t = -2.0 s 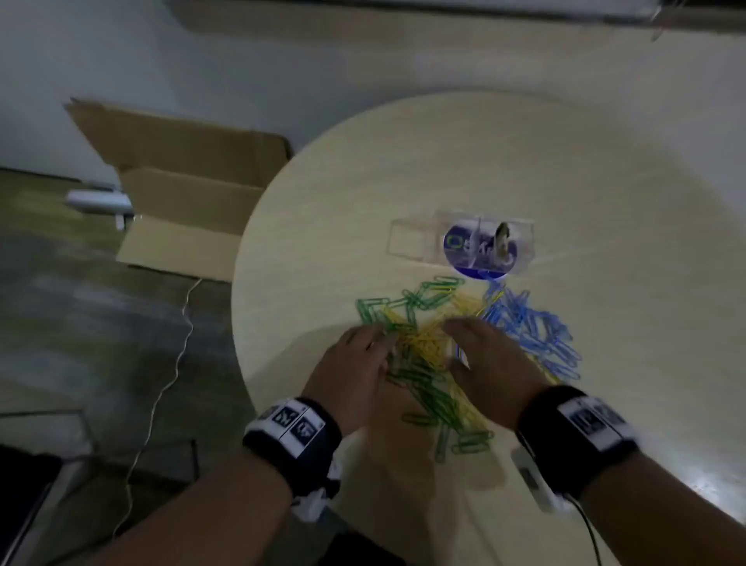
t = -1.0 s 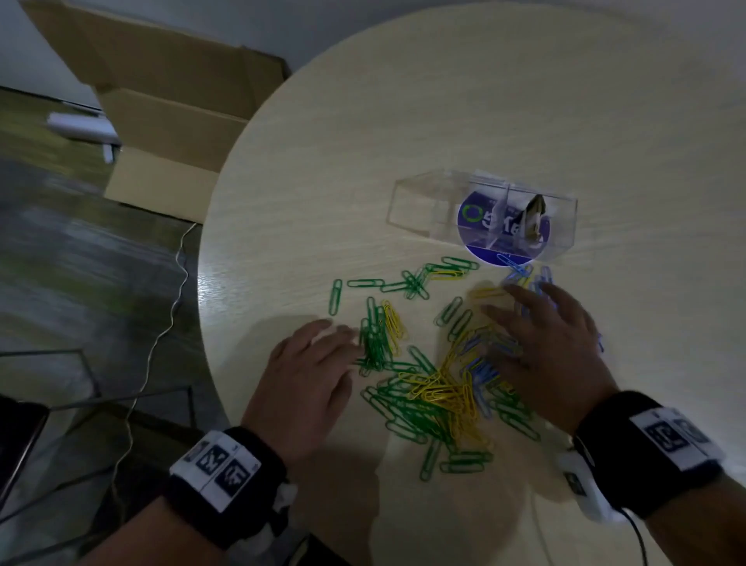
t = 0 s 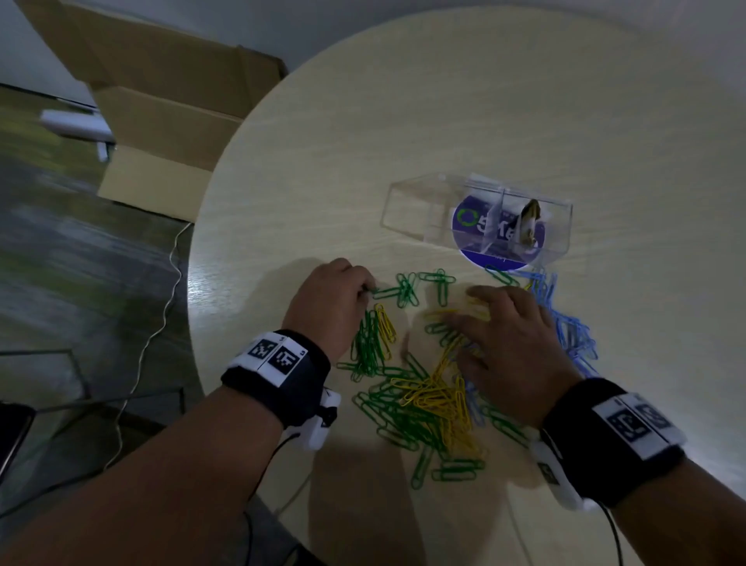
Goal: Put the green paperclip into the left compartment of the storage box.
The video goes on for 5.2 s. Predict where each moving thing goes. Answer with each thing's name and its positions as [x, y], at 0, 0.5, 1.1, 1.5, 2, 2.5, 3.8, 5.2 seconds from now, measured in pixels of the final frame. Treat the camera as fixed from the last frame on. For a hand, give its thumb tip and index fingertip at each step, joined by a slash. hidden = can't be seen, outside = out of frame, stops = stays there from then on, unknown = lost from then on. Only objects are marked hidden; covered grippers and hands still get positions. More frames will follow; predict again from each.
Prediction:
green paperclip: [349, 286] [365, 274] [364, 275] [349, 295] [429, 202] hidden hidden hidden
bunch of green paperclips: [437, 279] [436, 279] [425, 270] [405, 295] [500, 229] hidden hidden hidden
bunch of green paperclips: hidden hidden hidden hidden hidden hidden [446, 294] [418, 325]
left hand: [365, 292]/[373, 287] [366, 285]/[363, 268] [360, 281]/[361, 272] [338, 299]/[340, 294] [427, 211]/[424, 210] [434, 295]/[443, 291] [342, 353]/[341, 353] [311, 368]/[308, 363]
right hand: [463, 356]/[449, 323] [436, 292]/[441, 275] [422, 278]/[432, 276] [416, 298]/[417, 284] [498, 240]/[493, 231] [519, 292]/[515, 277] [451, 305]/[445, 293] [426, 330]/[424, 326]

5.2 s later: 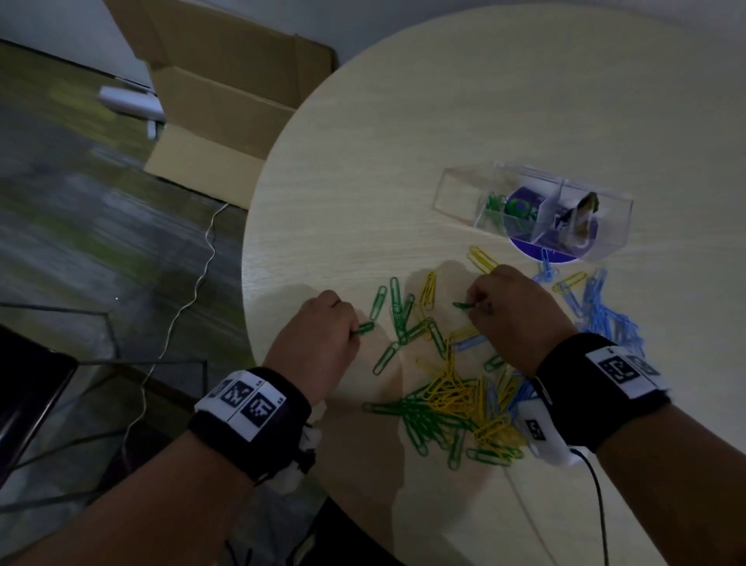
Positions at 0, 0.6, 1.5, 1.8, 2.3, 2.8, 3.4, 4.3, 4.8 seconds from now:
bunch of green paperclips: [362, 329] [356, 298] [337, 321] [374, 297] [387, 294] [495, 164] hidden hidden hidden
bunch of green paperclips: [464, 306] [462, 293] [441, 301] [469, 314] [467, 318] [583, 178] hidden hidden hidden
bunch of green paperclips: hidden hidden hidden hidden hidden hidden hidden [384, 407] [399, 409]
left hand: [356, 337]/[354, 332] [348, 307]/[354, 293] [334, 334]/[326, 322] [363, 304]/[369, 293] [374, 292]/[372, 288] [494, 168]/[487, 179] [437, 204]/[440, 202] [362, 393]/[389, 377] [386, 424]/[390, 415]
right hand: [471, 311]/[470, 308] [466, 301]/[468, 298] [446, 307]/[449, 302] [488, 326]/[482, 320] [482, 323]/[480, 321] [575, 191]/[589, 191] [551, 227]/[549, 212] [442, 465]/[441, 400] [465, 410]/[448, 392]

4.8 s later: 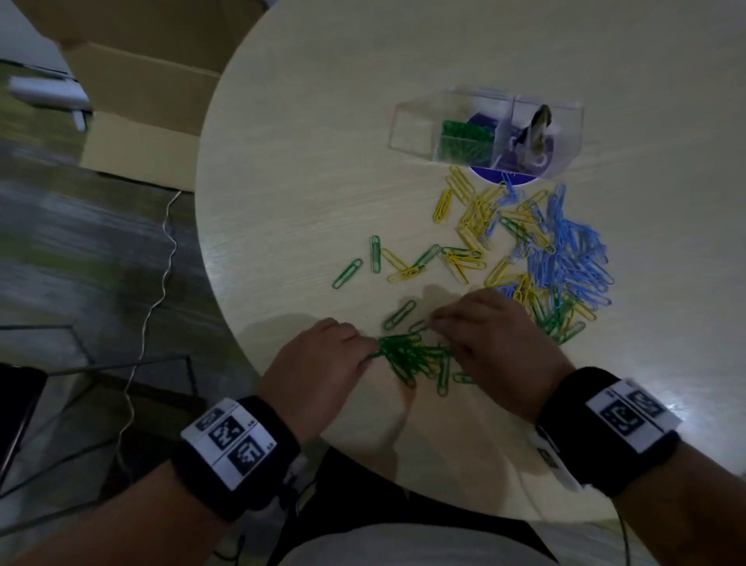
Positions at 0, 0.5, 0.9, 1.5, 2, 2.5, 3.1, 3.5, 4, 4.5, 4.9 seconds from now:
bunch of green paperclips: [382, 349] [363, 329] [353, 267] [370, 257] hidden hidden hidden hidden hidden hidden hidden
green paperclip: [421, 326] [428, 307] [395, 320] [494, 214] hidden hidden hidden hidden hidden hidden hidden
bunch of green paperclips: hidden hidden hidden hidden hidden hidden hidden hidden [391, 299] [391, 299] [378, 293]
left hand: [371, 364]/[374, 356] [344, 336]/[348, 329] [349, 281]/[339, 282] [354, 268]/[353, 269] [475, 105]/[461, 100] [384, 395]/[383, 359] [385, 391]/[398, 374] [375, 341]/[418, 321] [374, 363]/[401, 345] [367, 352]/[367, 350] [365, 298]/[370, 279]
right hand: [445, 337]/[428, 323] [440, 312]/[437, 311] [416, 334]/[411, 330] [502, 231]/[494, 217] [516, 107]/[510, 106] [449, 360]/[449, 304] [487, 397]/[479, 347] [503, 360]/[482, 338] [489, 377]/[465, 352] [488, 377]/[491, 370] [490, 399]/[493, 396]

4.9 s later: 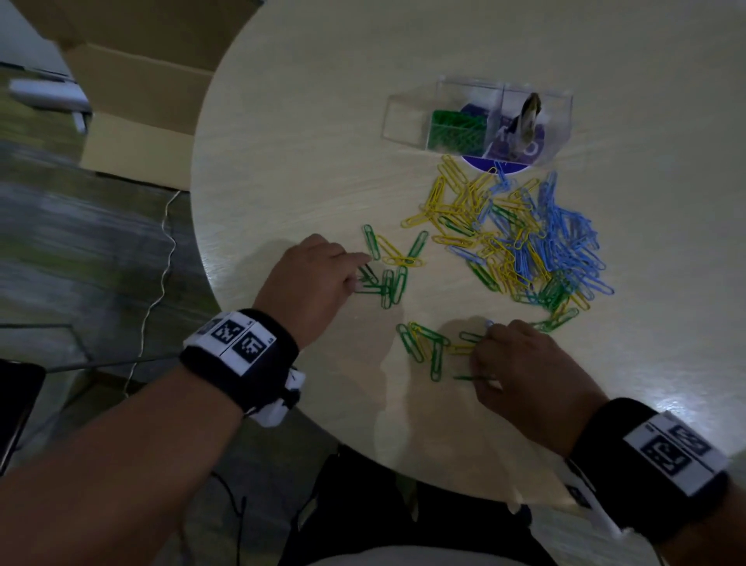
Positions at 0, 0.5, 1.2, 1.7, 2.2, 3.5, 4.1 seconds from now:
bunch of green paperclips: [371, 280] [354, 290] [375, 221] hidden hidden hidden hidden
green paperclip: [471, 378] [386, 298] [452, 247] hidden hidden hidden hidden
bunch of green paperclips: hidden hidden hidden hidden [410, 342] [394, 341] [438, 332]
bunch of green paperclips: hidden hidden hidden hidden hidden [499, 297] [486, 285]
left hand: [358, 285]/[363, 266] [341, 294]/[344, 281] [374, 229]/[359, 234] [457, 83]/[442, 100] [383, 294]/[386, 249] [378, 366]/[396, 353] [432, 333]/[430, 330]
right hand: [482, 382]/[485, 380] [414, 306]/[405, 303] [455, 264]/[447, 254] [485, 91]/[495, 98] [439, 262]/[430, 231] [522, 314]/[517, 312] [499, 327]/[492, 304]

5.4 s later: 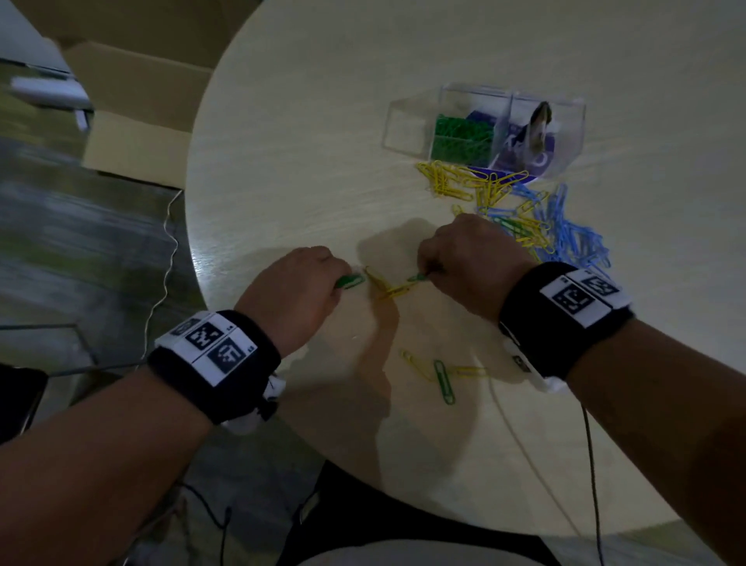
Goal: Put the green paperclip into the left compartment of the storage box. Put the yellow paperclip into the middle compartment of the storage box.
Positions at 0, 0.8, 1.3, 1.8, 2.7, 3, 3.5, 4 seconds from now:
bunch of green paperclips: [349, 281] [438, 353] [450, 385] [453, 281] [458, 94] hidden hidden hidden
bunch of green paperclips: [420, 277] [523, 311] [456, 237] [436, 269] [499, 80] hidden hidden hidden
left hand: [337, 290]/[345, 280] [413, 359]/[425, 358] [426, 381]/[429, 382] [412, 377]/[412, 378] [468, 101]/[457, 88] [442, 98]/[456, 86] [427, 301]/[440, 255] [471, 236]/[494, 233]
right hand: [439, 275]/[431, 274] [536, 325]/[512, 299] [471, 251]/[457, 241] [452, 270]/[442, 267] [503, 100]/[500, 90] [539, 96]/[537, 72] [478, 378]/[481, 290] [522, 363]/[532, 295]

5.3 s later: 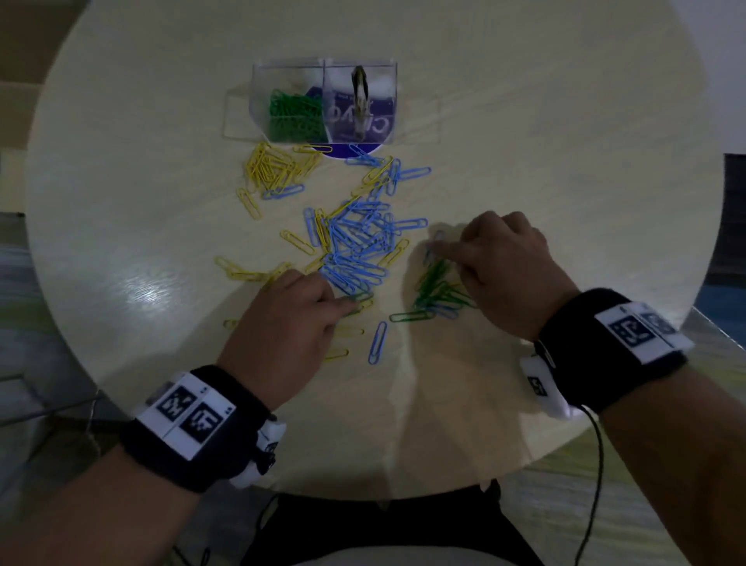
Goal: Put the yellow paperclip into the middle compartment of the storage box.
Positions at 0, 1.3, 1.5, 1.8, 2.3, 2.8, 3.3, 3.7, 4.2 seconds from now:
bunch of green paperclips: [359, 300] [354, 306] [367, 311] [399, 268] [423, 246] [446, 257] [419, 256] [360, 236] [249, 144]
bunch of green paperclips: [446, 300] [446, 300] [446, 300] [462, 306] [489, 302] [519, 256] [458, 323] [416, 324] [423, 273]
blue paperclip: [434, 245] [446, 200] stops
left hand: [331, 318]/[359, 303] [346, 317]/[348, 301] [350, 319]/[349, 308] [390, 283]/[386, 274] [408, 254]/[402, 247] [433, 271]/[428, 263] [402, 257]/[399, 250] [358, 243]/[359, 230] [248, 116]/[246, 109]
right hand: [464, 266]/[435, 243] [524, 287]/[522, 268] [467, 304]/[481, 294] [490, 325]/[489, 316] [511, 319]/[506, 302] [533, 264]/[540, 268] [453, 335]/[451, 325] [420, 335]/[419, 333] [427, 291]/[417, 280]

